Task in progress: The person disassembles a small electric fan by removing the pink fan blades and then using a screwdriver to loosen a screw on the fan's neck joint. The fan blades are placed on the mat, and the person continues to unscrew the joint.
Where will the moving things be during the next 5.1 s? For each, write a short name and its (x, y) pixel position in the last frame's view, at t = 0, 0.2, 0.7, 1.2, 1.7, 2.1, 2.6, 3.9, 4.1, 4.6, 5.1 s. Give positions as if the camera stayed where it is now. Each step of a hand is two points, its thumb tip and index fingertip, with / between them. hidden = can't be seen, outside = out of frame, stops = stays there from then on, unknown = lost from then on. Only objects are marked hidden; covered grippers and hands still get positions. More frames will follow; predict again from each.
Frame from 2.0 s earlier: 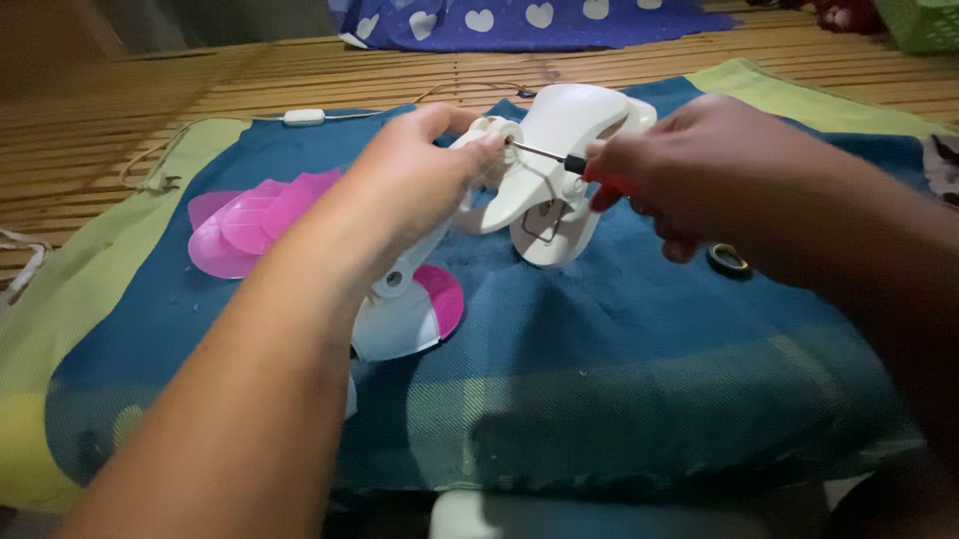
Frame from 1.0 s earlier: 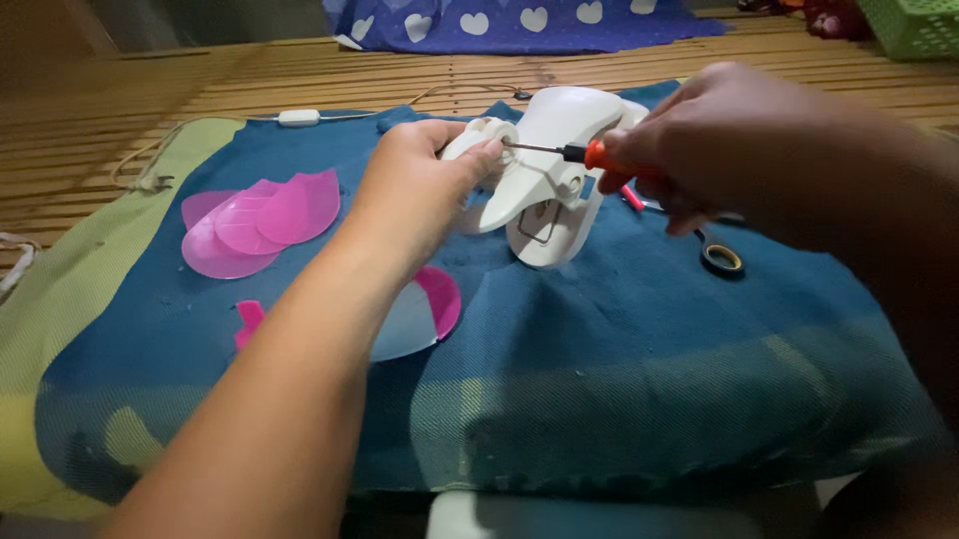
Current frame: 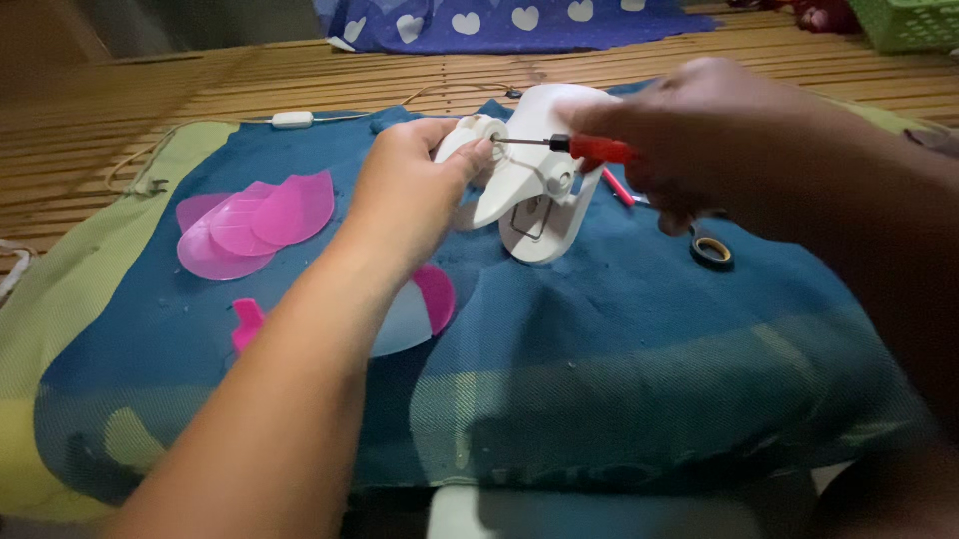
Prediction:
orange-handled screwdriver: (581, 145) (580, 144) (586, 157) (590, 160) (587, 169) (593, 159) (589, 163) (599, 162) (601, 169) stops
left hand: (486, 146)/(490, 145) (487, 145)/(491, 143) (490, 145)/(492, 142) (492, 148)/(495, 135) (495, 150)/(497, 139) (496, 150)/(495, 131) (499, 149)/(494, 124) (504, 156)/(505, 138) stops
right hand: (587, 138)/(609, 177) (584, 137)/(604, 179) (580, 177)/(591, 171) (603, 193)/(594, 179) (616, 215)/(587, 186) (622, 200)/(593, 166) (613, 211)/(587, 182) (616, 168)/(644, 203) (609, 162)/(649, 219) (615, 175)/(635, 205) (615, 179)/(645, 211)

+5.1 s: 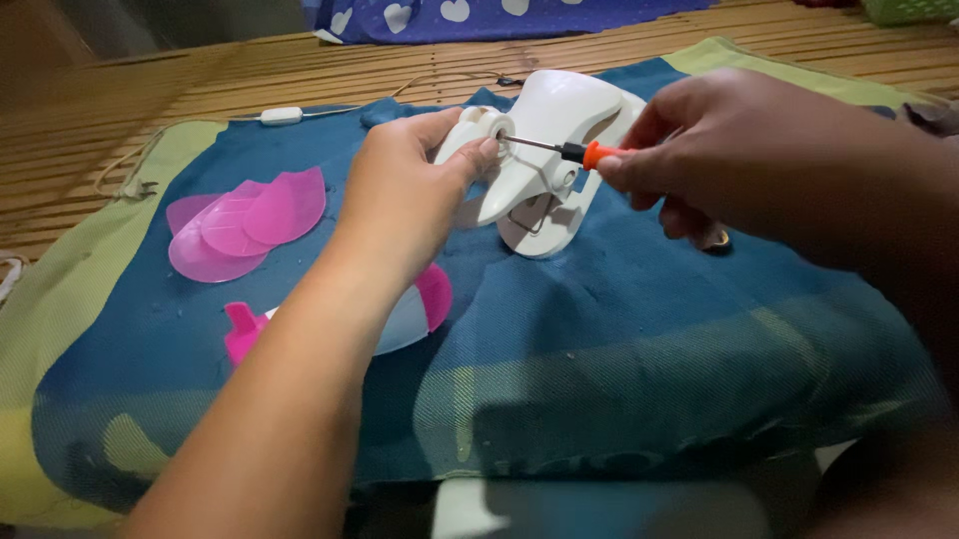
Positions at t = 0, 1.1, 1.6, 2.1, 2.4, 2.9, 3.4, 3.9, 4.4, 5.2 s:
left hand: (494, 146)/(493, 124) (491, 147)/(491, 131) (490, 142)/(485, 129) (478, 119)/(491, 138) (469, 116)/(487, 146) (470, 117)/(486, 145) (472, 120)/(487, 144) (471, 120)/(490, 141) (478, 110)/(493, 148) (461, 114)/(481, 153)
right hand: (604, 164)/(636, 196) (589, 166)/(622, 196) (589, 169)/(625, 186) (598, 158)/(632, 164) (592, 144)/(638, 199) (597, 163)/(622, 176) (586, 156)/(608, 168) (589, 147)/(626, 203) (598, 146)/(633, 200) (609, 158)/(633, 190)

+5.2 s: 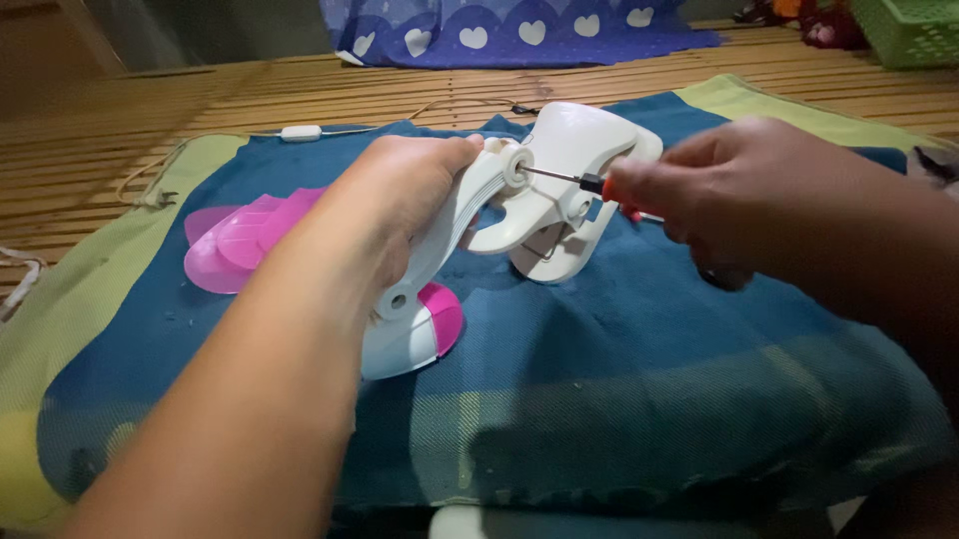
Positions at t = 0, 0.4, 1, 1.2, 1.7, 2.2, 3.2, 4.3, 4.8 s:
white and pink clip fan: (529, 205) (528, 203) (519, 207) (524, 204) (522, 205) (522, 204) (528, 206) (520, 200) (475, 178)
orange-handled screwdriver: (610, 187) (609, 194) (599, 186) (603, 195) (592, 195) (593, 198) (610, 186) (647, 141) (548, 128)
left hand: (483, 141)/(500, 178) (478, 140)/(500, 171) (487, 130)/(501, 170) (488, 136)/(500, 166) (492, 136)/(503, 165) (491, 136)/(501, 168) (512, 152)/(509, 176) (475, 135)/(494, 168) (472, 146)/(490, 151)
right hand: (626, 190)/(648, 221) (617, 217)/(645, 218) (605, 200)/(632, 213) (605, 183)/(625, 240) (583, 191)/(610, 233) (596, 195)/(614, 232) (612, 203)/(637, 200) (595, 190)/(620, 209) (491, 150)/(496, 173)

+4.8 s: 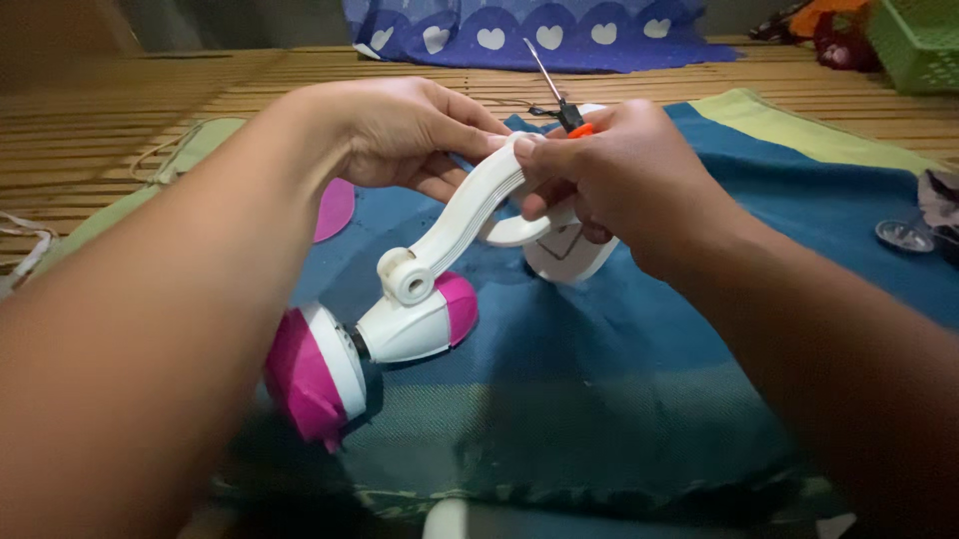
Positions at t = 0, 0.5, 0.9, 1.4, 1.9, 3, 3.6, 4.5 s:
white and pink clip fan: (502, 177) (516, 184) (518, 186) (515, 181) (550, 196) (550, 204) stops
orange-handled screwdriver: (580, 132) (612, 137) (614, 138) (608, 146) (700, 182) (626, 206) (628, 199) (630, 182)
left hand: (501, 146)/(517, 152) (523, 146)/(533, 142) (537, 137)/(550, 154) (530, 124)/(539, 145) (528, 171)/(521, 174) (531, 178)/(540, 172) (533, 177)/(539, 178) (532, 179)/(533, 169)
right hand: (523, 150)/(524, 173) (552, 161)/(548, 163) (555, 157)/(551, 174) (566, 163)/(558, 168) (699, 193)/(682, 203) (627, 200)/(653, 263) (624, 194)/(649, 254) (660, 231)/(639, 215)

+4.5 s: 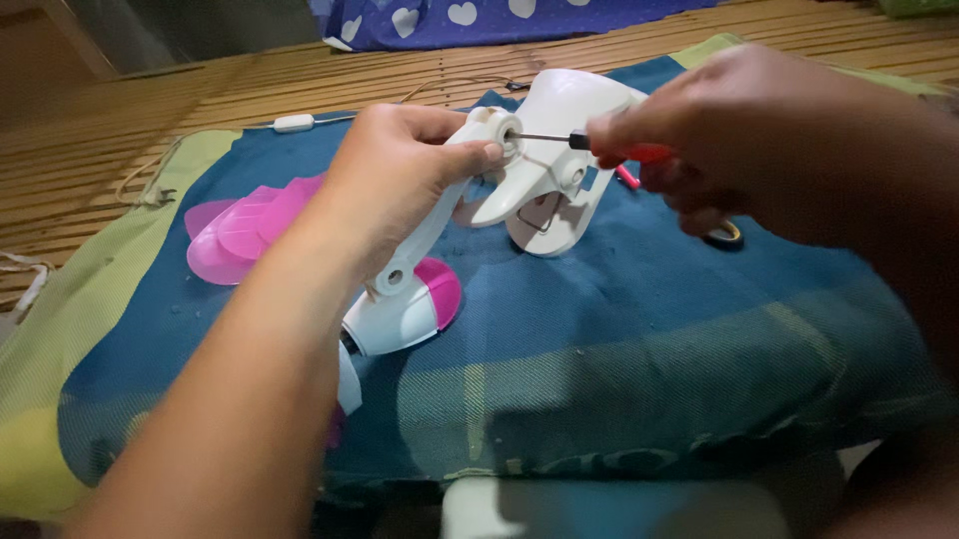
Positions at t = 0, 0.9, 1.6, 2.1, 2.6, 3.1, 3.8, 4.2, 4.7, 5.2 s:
orange-handled screwdriver: (596, 144) (595, 146) (589, 168) (593, 163) (594, 170) (591, 138) (588, 177) (585, 182) (583, 156) (597, 159)
right hand: (632, 192)/(611, 177) (598, 159)/(626, 204) (591, 166)/(610, 213) (590, 167)/(615, 211) (589, 178)/(612, 204) (576, 159)/(610, 194) (571, 166)/(590, 226) (590, 164)/(595, 222) (616, 130)/(593, 162) (578, 180)/(598, 219)

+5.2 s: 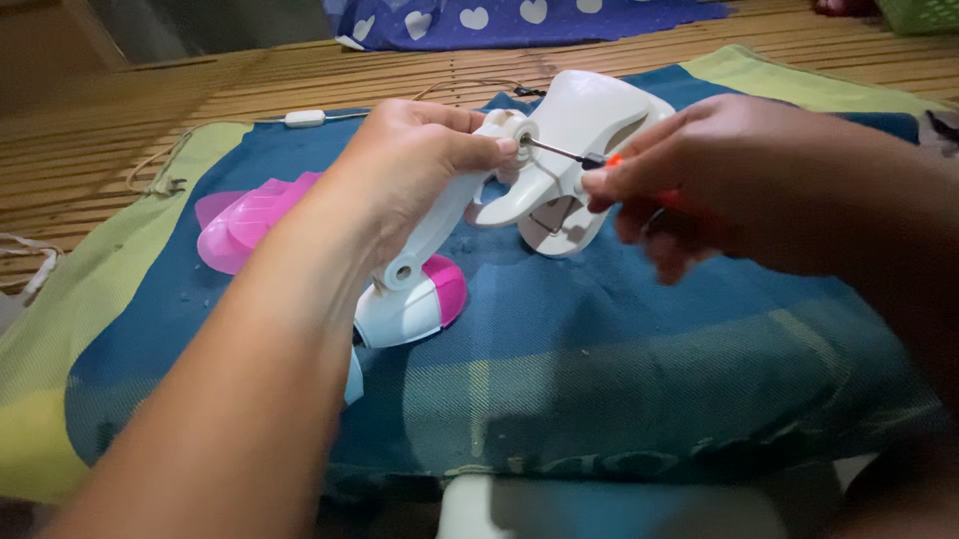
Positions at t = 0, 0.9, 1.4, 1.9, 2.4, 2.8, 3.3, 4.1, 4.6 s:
orange-handled screwdriver: (611, 163) (612, 174) (610, 183) (625, 174) (597, 198) (597, 191) (596, 189) (619, 185) (611, 178)
right hand: (591, 183)/(610, 223) (594, 184)/(626, 219) (597, 172)/(628, 215) (594, 163)/(614, 174) (583, 184)/(591, 232) (585, 189)/(591, 220) (584, 189)/(592, 211) (580, 177)/(604, 225) (583, 162)/(603, 222)

